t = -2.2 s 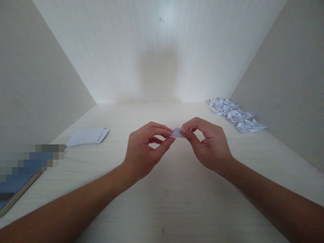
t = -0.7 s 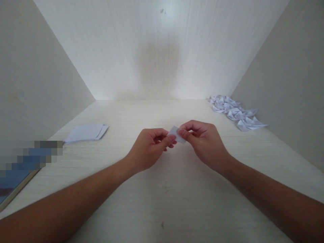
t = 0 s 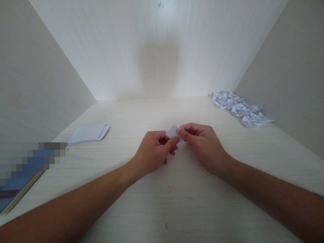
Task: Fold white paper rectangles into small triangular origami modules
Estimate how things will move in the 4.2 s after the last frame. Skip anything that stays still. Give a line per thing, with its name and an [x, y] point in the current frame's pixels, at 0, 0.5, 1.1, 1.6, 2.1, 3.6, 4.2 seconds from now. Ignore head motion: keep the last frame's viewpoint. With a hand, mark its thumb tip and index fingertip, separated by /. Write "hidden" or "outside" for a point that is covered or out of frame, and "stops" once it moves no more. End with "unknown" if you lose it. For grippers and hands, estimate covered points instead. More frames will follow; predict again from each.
small folded white paper: [175, 134] [176, 131] [178, 129] [182, 141] [184, 146] [185, 146] [187, 148]
left hand: [183, 138]/[177, 147] [184, 142]/[179, 151] [182, 138]/[180, 146] [176, 145]/[175, 148] [181, 152]/[179, 143] [189, 170]/[193, 161] [194, 182]/[204, 170]
right hand: [176, 128]/[177, 136] [176, 126]/[178, 134] [177, 123]/[180, 131] [178, 134]/[183, 135] [183, 138]/[185, 141] [180, 135]/[186, 139] [180, 135]/[186, 139]

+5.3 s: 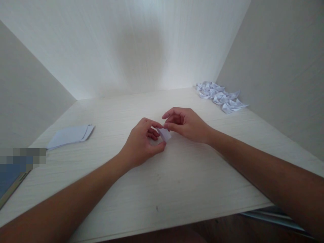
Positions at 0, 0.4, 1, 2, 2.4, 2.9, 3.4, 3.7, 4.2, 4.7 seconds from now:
small folded white paper: [165, 134] [161, 138] [157, 139] [159, 142] [159, 141] [159, 139] [159, 142] [159, 142] [161, 142] [163, 140]
left hand: [166, 142]/[163, 130] [161, 136]/[158, 133] [153, 132]/[153, 125] unknown
right hand: [164, 127]/[164, 121] [166, 135]/[162, 132] [163, 141]/[159, 142] [165, 145]/[163, 151] [165, 144]/[161, 149] unknown

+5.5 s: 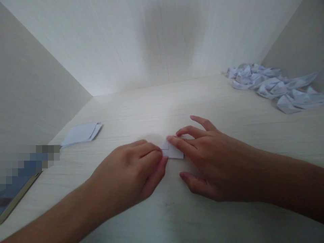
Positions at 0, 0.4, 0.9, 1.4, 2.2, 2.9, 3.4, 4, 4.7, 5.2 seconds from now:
small folded white paper: [171, 150] [175, 148] [181, 154] [184, 153] [184, 155] [182, 157] stops
left hand: [167, 161]/[168, 160] [158, 158]/[174, 162] [176, 171]/[182, 172] [181, 182]/[185, 173] [180, 179]/[184, 171] [176, 173]/[182, 172] unknown
right hand: [178, 173]/[169, 145] [180, 158]/[171, 138] [183, 147]/[177, 132] [185, 148]/[180, 127] [185, 143]/[180, 135] [185, 151]/[183, 153] [187, 156]/[182, 159] [186, 156]/[180, 163] [185, 154]/[177, 159] [183, 149]/[182, 151]

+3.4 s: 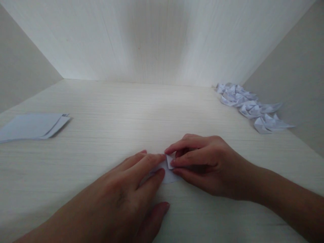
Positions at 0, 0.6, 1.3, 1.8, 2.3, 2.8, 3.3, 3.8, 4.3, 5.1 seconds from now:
right hand: [177, 169]/[170, 171] [175, 168]/[168, 177] [173, 166]/[164, 171] [172, 160]/[171, 162] [172, 167]/[162, 172] [179, 170]/[168, 176] [174, 156]/[172, 164] [176, 158]/[176, 168] [178, 168]/[171, 175] [174, 167]/[171, 175]

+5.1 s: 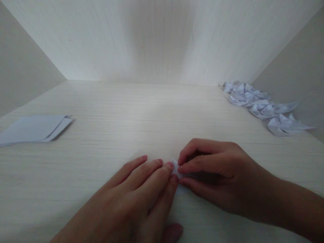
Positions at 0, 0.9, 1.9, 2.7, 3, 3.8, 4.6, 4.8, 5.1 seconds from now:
small folded white paper: [177, 173] [181, 180] [175, 177] [180, 184] [184, 187] [182, 177] hidden hidden hidden
left hand: [167, 201]/[178, 181] [167, 200]/[178, 184] [179, 216]/[182, 186] [179, 202]/[180, 175] [183, 198]/[184, 172] [197, 135]/[191, 128] unknown
right hand: [182, 174]/[178, 183] [181, 187]/[178, 185] [193, 211]/[175, 173] [205, 225]/[184, 187] [207, 227]/[184, 188] [214, 223]/[191, 188] unknown

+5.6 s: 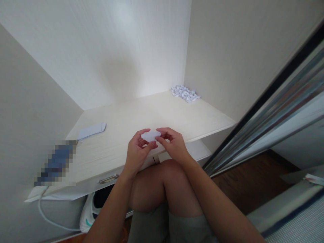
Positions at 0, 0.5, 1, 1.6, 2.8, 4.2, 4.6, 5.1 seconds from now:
right hand: [157, 137]/[155, 131] [158, 136]/[157, 132] [158, 136]/[157, 131] [157, 136]/[159, 130] [156, 135]/[159, 131] [155, 140]/[155, 138] stops

